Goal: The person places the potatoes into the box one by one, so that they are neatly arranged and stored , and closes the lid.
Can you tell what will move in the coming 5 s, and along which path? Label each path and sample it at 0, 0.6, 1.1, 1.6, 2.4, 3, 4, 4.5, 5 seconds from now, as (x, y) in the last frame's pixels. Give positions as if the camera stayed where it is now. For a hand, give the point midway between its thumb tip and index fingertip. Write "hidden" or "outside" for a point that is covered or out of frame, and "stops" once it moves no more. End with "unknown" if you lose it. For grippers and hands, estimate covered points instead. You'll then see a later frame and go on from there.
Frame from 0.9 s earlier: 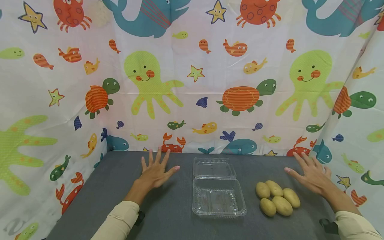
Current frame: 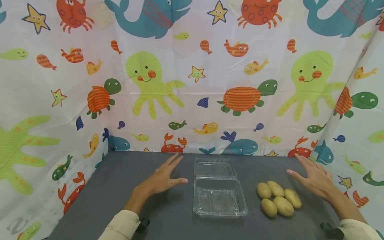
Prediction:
yellow potato: (293, 198) (293, 198) (293, 198) (293, 198) (293, 197) (293, 197) (289, 188) (278, 184) (266, 180)
left hand: (187, 167) (198, 185) (201, 192) (202, 195) stops
right hand: (292, 161) (290, 167) (289, 181) (290, 192) (291, 195) (291, 193) (287, 184) (276, 180) (264, 177)

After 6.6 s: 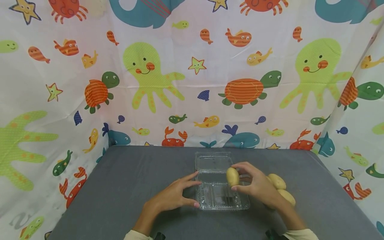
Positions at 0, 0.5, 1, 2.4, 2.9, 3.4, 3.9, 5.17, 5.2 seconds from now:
yellow potato: (233, 177) (225, 180) (217, 182) (207, 188) stops
right hand: (232, 176) (224, 179) (216, 181) (207, 186) (205, 187) (205, 185) (211, 182) (236, 168) (237, 167)

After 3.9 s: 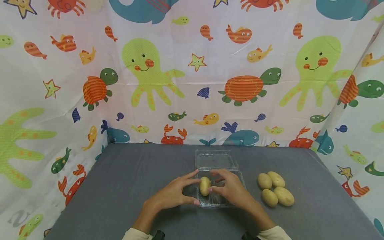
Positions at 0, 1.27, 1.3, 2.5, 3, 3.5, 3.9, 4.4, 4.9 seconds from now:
right hand: (210, 180) (236, 165) (237, 165) (267, 162) (270, 165) (270, 169) (270, 171) (273, 172) (273, 174)

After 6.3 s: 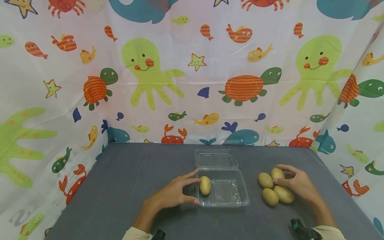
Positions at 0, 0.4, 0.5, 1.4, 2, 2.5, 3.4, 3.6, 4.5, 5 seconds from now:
yellow potato: (278, 175) (277, 171) (276, 169) (267, 165) (257, 166) (247, 169) (236, 173) (234, 174) (226, 178) (222, 180)
right hand: (274, 172) (274, 167) (273, 165) (265, 161) (255, 163) (245, 167) (235, 171) (233, 172) (224, 175) (221, 178)

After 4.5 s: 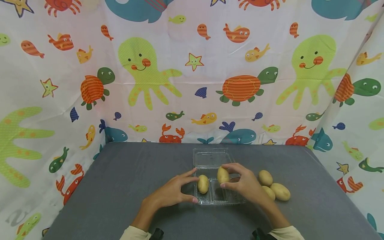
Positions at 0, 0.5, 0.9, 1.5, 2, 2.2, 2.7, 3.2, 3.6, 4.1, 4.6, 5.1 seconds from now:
yellow potato: (223, 177) (219, 179) (217, 180) (215, 182) stops
right hand: (222, 174) (218, 177) (216, 178) (214, 180) (214, 182) (214, 181) (214, 180) (216, 177) (220, 173) (229, 169) (241, 164) (252, 162)

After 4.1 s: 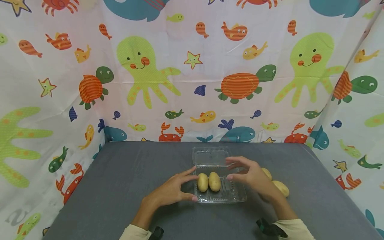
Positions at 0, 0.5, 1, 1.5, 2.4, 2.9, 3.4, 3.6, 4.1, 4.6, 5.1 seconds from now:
right hand: (228, 167) (240, 162) (251, 160) (257, 161) (262, 165) (261, 168) (261, 170) (261, 172) (262, 172) (262, 170) (260, 165)

